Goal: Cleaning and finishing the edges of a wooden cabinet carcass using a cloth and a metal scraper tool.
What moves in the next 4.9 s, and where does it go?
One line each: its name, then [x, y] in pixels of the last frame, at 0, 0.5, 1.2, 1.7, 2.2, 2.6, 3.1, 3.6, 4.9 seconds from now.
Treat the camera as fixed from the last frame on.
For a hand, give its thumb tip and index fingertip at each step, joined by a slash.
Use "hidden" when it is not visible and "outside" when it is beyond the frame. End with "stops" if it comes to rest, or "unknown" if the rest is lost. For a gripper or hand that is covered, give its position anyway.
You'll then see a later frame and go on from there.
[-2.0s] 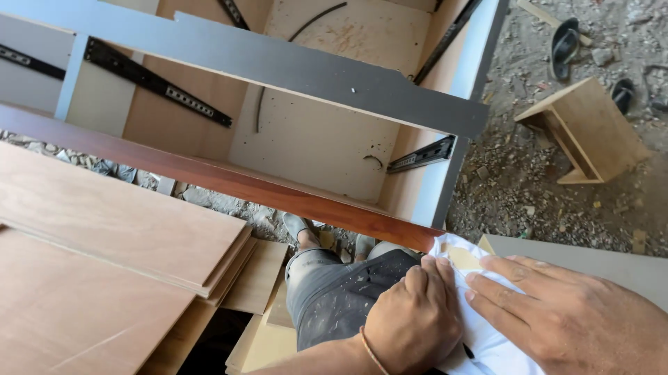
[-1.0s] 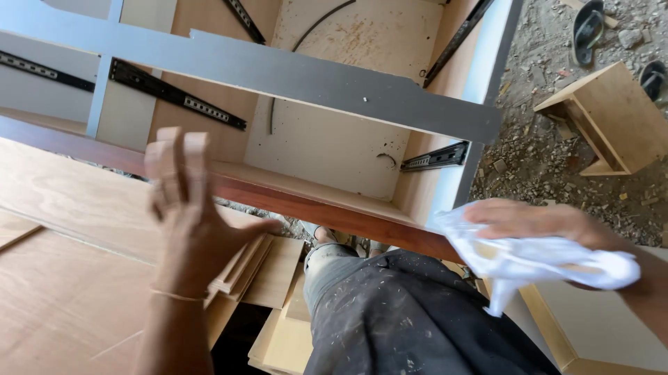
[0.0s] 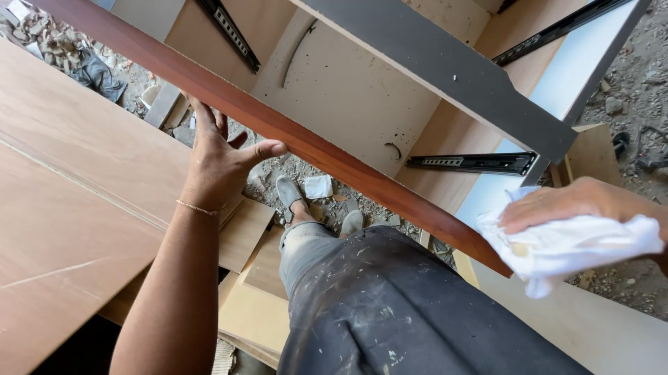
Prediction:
white cloth pad: [564, 245] [483, 184] [310, 83] [265, 29] outside outside outside outside outside
left hand: [285, 148]/[195, 72] [278, 144]/[156, 86] [318, 180]/[179, 110] [212, 135]/[86, 84] [150, 56]/outside [150, 64]/outside [134, 76]/[25, 14] [26, 26]/outside [213, 23]/[210, 22]
right hand: [545, 243]/[504, 217] [475, 196]/[451, 172] [297, 104]/[274, 89] [229, 33]/[213, 34] [250, 35]/[238, 16] outside outside outside [362, 44]/outside

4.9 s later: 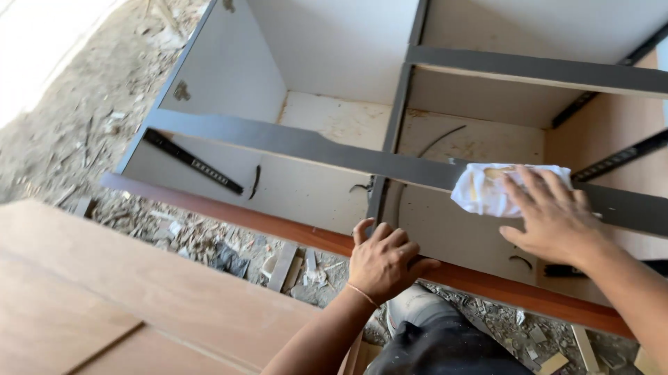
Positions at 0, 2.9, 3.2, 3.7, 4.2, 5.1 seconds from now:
metal file with green-black handle: hidden [151, 26] [154, 73] [310, 40] [305, 36] [312, 84]
left hand: [437, 263]/[413, 253] [138, 159]/[171, 150] [157, 85]/[172, 90] [264, 24]/[276, 21] [303, 31]/[313, 37] [316, 81]/[312, 83]
right hand: [503, 233]/[506, 175] [148, 58]/[149, 38] [144, 67]/[149, 42] [296, 54]/[306, 59] [294, 40]/[313, 44] [297, 82]/[307, 84]

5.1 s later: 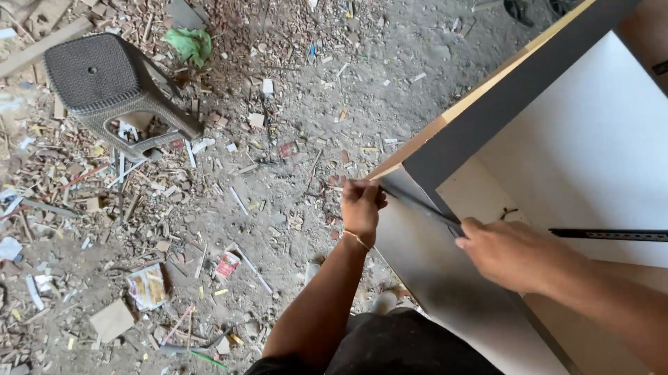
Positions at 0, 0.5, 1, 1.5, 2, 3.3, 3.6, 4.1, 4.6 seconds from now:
metal file with green-black handle: [444, 219] [458, 231] [425, 171] [400, 163] [479, 139] [478, 267] [451, 256] [465, 276] [443, 277]
left hand: [375, 181]/[370, 186] [371, 203]/[368, 199] [444, 264]/[403, 225] [455, 252]/[398, 217] [454, 246]/[412, 208] [379, 213]/[380, 221] [362, 204]/[364, 214] [373, 211]/[371, 218] [367, 216]/[368, 226]
right hand: [472, 251]/[489, 245] [487, 256]/[498, 234] [441, 161]/[453, 153] [417, 155]/[426, 125] [511, 167]/[504, 147] [495, 293]/[511, 286] [471, 288]/[490, 285] [482, 318]/[504, 311] [471, 312]/[488, 311]

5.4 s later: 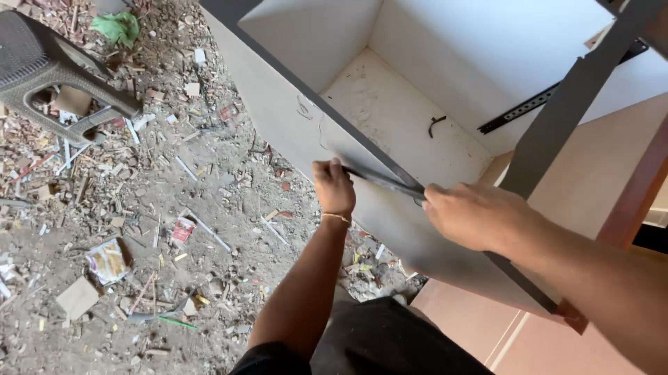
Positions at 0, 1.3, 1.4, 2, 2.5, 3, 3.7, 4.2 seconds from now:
metal file with green-black handle: [402, 189] [453, 223] [468, 229] [456, 230] [485, 234] [527, 246] [508, 243] [578, 206]
left hand: [334, 156]/[336, 166] [368, 186]/[367, 190] [375, 188]/[375, 194] [380, 201]/[380, 206] [406, 205]/[406, 210] [431, 216]/[429, 222] [436, 235]/[436, 238] [461, 261]/[456, 251]
right hand: [429, 206]/[445, 207] [484, 248]/[506, 252] [491, 253]/[511, 254] [496, 251]/[513, 253] [533, 255]/[543, 255] [570, 265]/[591, 287] [587, 258]/[592, 269] [622, 240]/[647, 258]

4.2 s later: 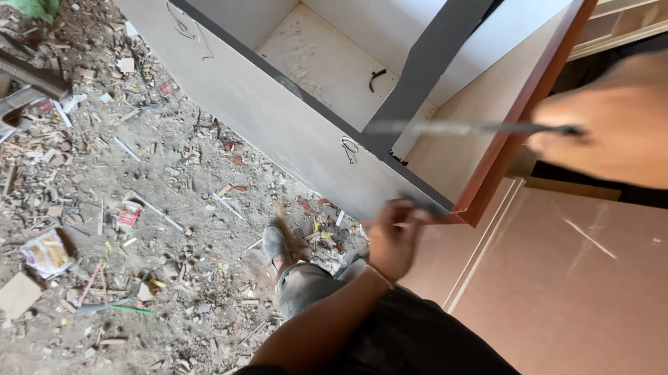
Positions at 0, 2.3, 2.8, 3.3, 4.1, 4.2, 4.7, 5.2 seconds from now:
metal file with green-black handle: [496, 128] hidden hidden hidden [506, 149] [511, 149] [505, 161] [502, 166]
left hand: [415, 214]/[410, 206] [277, 137]/[290, 137] outside [200, 59]/[211, 56] [487, 131]/[485, 87] [478, 127]/[479, 93] [444, 130]/[442, 109] [437, 169]/[449, 135]

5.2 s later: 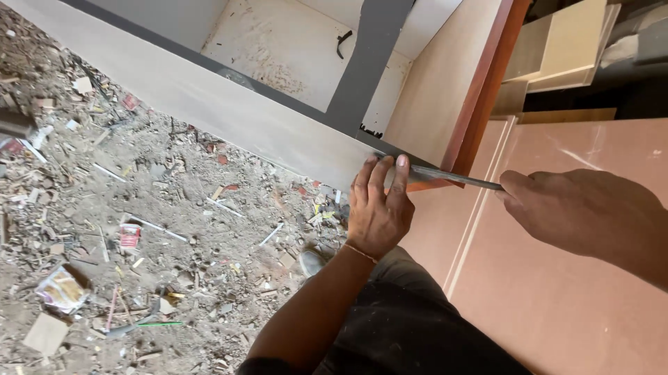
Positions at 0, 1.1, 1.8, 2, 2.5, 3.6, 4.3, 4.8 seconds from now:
metal file with green-black handle: [470, 180] [452, 193] [451, 204] [486, 224] [452, 231] [507, 139] [523, 166] outside
left hand: [400, 191]/[402, 158] [405, 216]/[391, 177] [401, 228]/[385, 187] [433, 204]/[443, 174] [457, 102]/[468, 90] [409, 105]/[407, 79] [370, 176]/[357, 118] unknown
right hand: [513, 205]/[531, 205] [503, 214]/[518, 214] [484, 224]/[497, 217] [513, 239]/[517, 233] [466, 247]/[469, 258] [509, 176]/[502, 164] [524, 177]/[507, 178] outside

